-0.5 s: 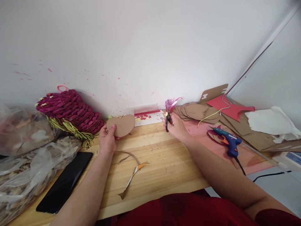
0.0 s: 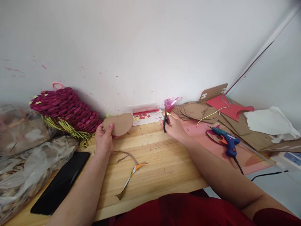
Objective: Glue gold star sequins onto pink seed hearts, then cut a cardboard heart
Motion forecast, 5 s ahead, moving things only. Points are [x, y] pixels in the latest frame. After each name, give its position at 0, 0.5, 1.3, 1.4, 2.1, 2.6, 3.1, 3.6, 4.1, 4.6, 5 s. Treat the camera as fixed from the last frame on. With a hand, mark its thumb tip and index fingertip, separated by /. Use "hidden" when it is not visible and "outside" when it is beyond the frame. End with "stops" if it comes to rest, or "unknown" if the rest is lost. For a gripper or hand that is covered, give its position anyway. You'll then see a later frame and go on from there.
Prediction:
brown cardboard heart: [119, 125] [119, 123] [160, 115] [166, 109] [164, 111] stops
black-handled scissors: [165, 118] [164, 117] [180, 108] [187, 106] [184, 107] [184, 107] [185, 107] [186, 106] [185, 106] stops
left hand: [113, 124]/[108, 122] [114, 125]/[106, 122] [154, 122]/[154, 120] [159, 130]/[159, 127] [168, 141]/[166, 130] [167, 140]/[167, 132] [172, 139]/[174, 138] [177, 138]/[177, 137] [156, 140]/[158, 140] [176, 148]/[173, 132] [149, 137]/[148, 133]
right hand: [158, 121]/[162, 124] [161, 122]/[162, 123] [170, 110]/[172, 112] [177, 106]/[177, 108] [174, 107]/[177, 110] [175, 107]/[177, 109] [177, 106]/[180, 109] [177, 106]/[180, 109] [176, 106]/[178, 108] [176, 106]/[178, 109] [174, 107]/[176, 109]

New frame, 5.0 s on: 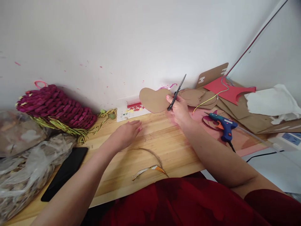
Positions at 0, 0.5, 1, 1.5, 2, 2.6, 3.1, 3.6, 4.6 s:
long curved cardboard offcut strip: [157, 168] [157, 168] [142, 161] [117, 152] [115, 150] [120, 147] [113, 142] stops
left hand: [142, 129]/[143, 124] [150, 160]/[152, 142] [140, 159]/[142, 159] [116, 150]/[118, 150] [116, 151]/[116, 148] [119, 144]/[121, 144] [162, 173]/[168, 154] [136, 161]/[137, 142] [138, 151]/[140, 155]

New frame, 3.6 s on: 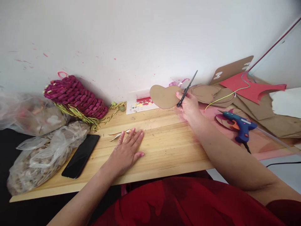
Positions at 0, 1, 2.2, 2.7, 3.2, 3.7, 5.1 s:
left hand: [143, 152]/[145, 135] [146, 143]/[147, 147] [146, 144]/[149, 146] [145, 144]/[149, 145] [147, 143]/[148, 146] [146, 141]/[147, 145] [148, 144]/[148, 146]

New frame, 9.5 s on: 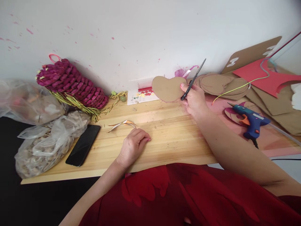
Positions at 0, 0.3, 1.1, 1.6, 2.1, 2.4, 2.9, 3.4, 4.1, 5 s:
left hand: [148, 137]/[150, 139] [150, 139]/[151, 139] [149, 138]/[151, 138] [149, 138]/[151, 138] [147, 139]/[148, 137] [147, 139]/[149, 140] [147, 140]/[149, 140] [147, 139]/[148, 141] [145, 138]/[145, 140] [122, 124]/[125, 122]

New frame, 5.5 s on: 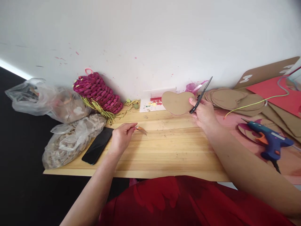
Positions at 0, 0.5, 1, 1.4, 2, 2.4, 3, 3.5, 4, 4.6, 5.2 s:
brown cardboard heart: [178, 103] [177, 103] [178, 104] [177, 106] [177, 107] [177, 106] [178, 107] [178, 106] [177, 104] [174, 109] [165, 144]
black-handled scissors: [199, 98] [199, 97] [199, 98] [197, 99] [196, 100] [197, 99] [199, 100] [198, 100] [200, 97] [196, 99] [181, 110]
long curved cardboard offcut strip: [139, 128] [139, 129] [140, 127] [81, 110] hidden hidden hidden hidden hidden hidden hidden
small cardboard sliver: hidden hidden hidden [136, 129] [136, 129] [136, 129] [122, 121] hidden hidden hidden hidden
left hand: [135, 127]/[137, 125] [137, 129]/[138, 131] [136, 129]/[140, 130] [81, 116]/[84, 119] unknown
right hand: [187, 98]/[193, 101] [187, 98]/[192, 101] [186, 100]/[192, 101] [184, 103]/[190, 102] [184, 104]/[189, 102] [185, 102]/[190, 102] [185, 102]/[190, 102] [186, 101]/[191, 102] [190, 96]/[189, 100] [184, 101]/[187, 104] [177, 113]/[183, 116]

